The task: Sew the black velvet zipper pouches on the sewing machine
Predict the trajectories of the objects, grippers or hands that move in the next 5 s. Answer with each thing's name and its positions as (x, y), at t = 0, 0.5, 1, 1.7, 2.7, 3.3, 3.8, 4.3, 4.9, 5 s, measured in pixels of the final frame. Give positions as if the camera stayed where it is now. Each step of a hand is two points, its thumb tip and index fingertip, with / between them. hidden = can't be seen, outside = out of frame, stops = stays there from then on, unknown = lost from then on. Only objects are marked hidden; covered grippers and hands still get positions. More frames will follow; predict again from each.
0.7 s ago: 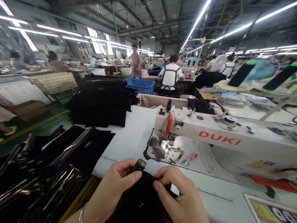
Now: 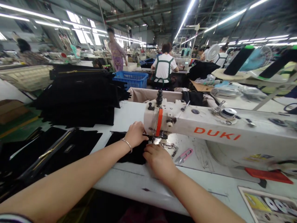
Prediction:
black velvet zipper pouch: (128, 149) (130, 146) (131, 146) (132, 146) (133, 146) (134, 142) (133, 141) (133, 133) (134, 129) (134, 129)
left hand: (148, 138)/(147, 135) (147, 151)/(154, 144) (147, 151)/(154, 145) (148, 167)/(155, 150) (146, 162)/(155, 159) (148, 161)/(153, 160) (148, 159)/(154, 161) (151, 148)/(154, 149) (152, 140)/(154, 141) (152, 140)/(154, 141)
right hand: (146, 158)/(144, 159) (155, 157)/(149, 156) (154, 159)/(148, 157) (164, 161)/(154, 158) (155, 167)/(152, 169) (156, 165)/(153, 165) (157, 166)/(152, 161) (157, 160)/(154, 150) stops

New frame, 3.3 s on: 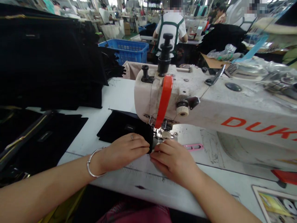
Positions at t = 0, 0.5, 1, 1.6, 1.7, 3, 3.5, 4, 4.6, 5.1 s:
black velvet zipper pouch: (126, 130) (125, 128) (126, 119) (127, 113) (126, 114) (133, 154) (131, 154) (132, 155) (132, 153) (133, 142)
left hand: (144, 153)/(150, 152) (144, 151)/(151, 152) (148, 138)/(151, 139) (150, 128)/(153, 128) (150, 128)/(153, 129) (121, 163)/(129, 156) (134, 187)/(145, 184) (136, 193)/(148, 187) (135, 194)/(145, 190) (135, 175)/(145, 176)
right hand: (154, 159)/(150, 158) (154, 160)/(149, 153) (155, 151)/(151, 140) (155, 150)/(152, 138) (155, 150)/(152, 139) (149, 166)/(152, 151) (150, 200)/(144, 197) (152, 201)/(144, 197) (152, 202)/(145, 197) (150, 188)/(142, 179)

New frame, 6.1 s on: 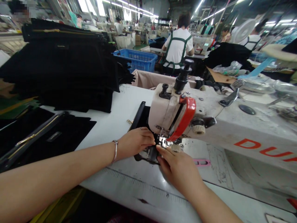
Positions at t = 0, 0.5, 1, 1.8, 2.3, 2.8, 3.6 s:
black velvet zipper pouch: (143, 123) (143, 116) (142, 115) (129, 156) (132, 145) (133, 132) (134, 134)
left hand: (154, 144)/(156, 145) (154, 135)/(157, 137) (153, 136)/(157, 137) (151, 183)/(157, 168) (151, 168)/(156, 159) (153, 152)/(157, 146) (155, 148)/(156, 151)
right hand: (161, 158)/(157, 147) (160, 155)/(157, 145) (160, 155)/(157, 146) (166, 167)/(159, 169) (166, 162)/(156, 155) (167, 157)/(159, 146) (163, 154)/(158, 152)

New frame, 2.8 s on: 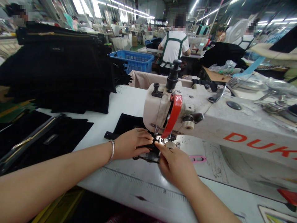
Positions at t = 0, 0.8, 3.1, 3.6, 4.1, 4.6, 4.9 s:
black velvet zipper pouch: (49, 141) (49, 141) (49, 141) (57, 143) (28, 133) (18, 135) outside
black velvet zipper pouch: hidden hidden hidden hidden (62, 138) (61, 139) (54, 141)
left hand: (150, 150)/(154, 145) (152, 147)/(153, 150) outside (52, 132)/(46, 130) (11, 119)/(5, 117) (8, 118)/(5, 115) outside

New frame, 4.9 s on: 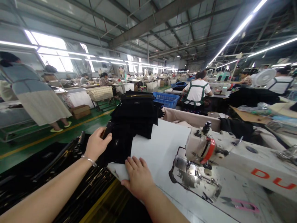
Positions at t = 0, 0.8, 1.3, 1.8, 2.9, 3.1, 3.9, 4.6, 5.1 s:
black velvet zipper pouch: (118, 144) (144, 205) outside outside (160, 162) (165, 163) (167, 163) (167, 164) (169, 162)
black velvet zipper pouch: (117, 151) (112, 149) stops
left hand: (110, 133)/(108, 132) (145, 171)/(147, 168) (166, 191)/(167, 187) (167, 193)/(167, 190) (179, 160)/(180, 158) (185, 161)/(186, 161) (181, 173)/(191, 171) (182, 193)/(189, 181) (184, 177)/(191, 174)
right hand: (121, 180)/(125, 160) (173, 176)/(169, 174) (184, 203)/(179, 206) (184, 208)/(183, 213) (177, 182)/(174, 181) (187, 183)/(181, 180) (189, 186)/(182, 181) (203, 196)/(192, 185) (193, 195)/(188, 191)

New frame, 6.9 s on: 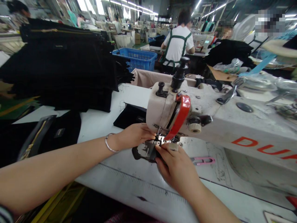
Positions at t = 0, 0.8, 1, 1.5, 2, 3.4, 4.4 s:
black velvet zipper pouch: (134, 121) (134, 120) (125, 148) (132, 176) (135, 162) (136, 157) (142, 127)
left hand: (153, 138)/(156, 140) (149, 132)/(156, 136) (149, 140)/(157, 142) (148, 151)/(156, 144) (134, 192)/(152, 178) (138, 195)/(147, 198) (149, 147)/(155, 149)
right hand: (160, 159)/(156, 147) (159, 159)/(155, 148) (160, 158)/(156, 148) (161, 160)/(154, 155) (153, 209)/(144, 194) (155, 207)/(146, 197) (160, 159)/(154, 150)

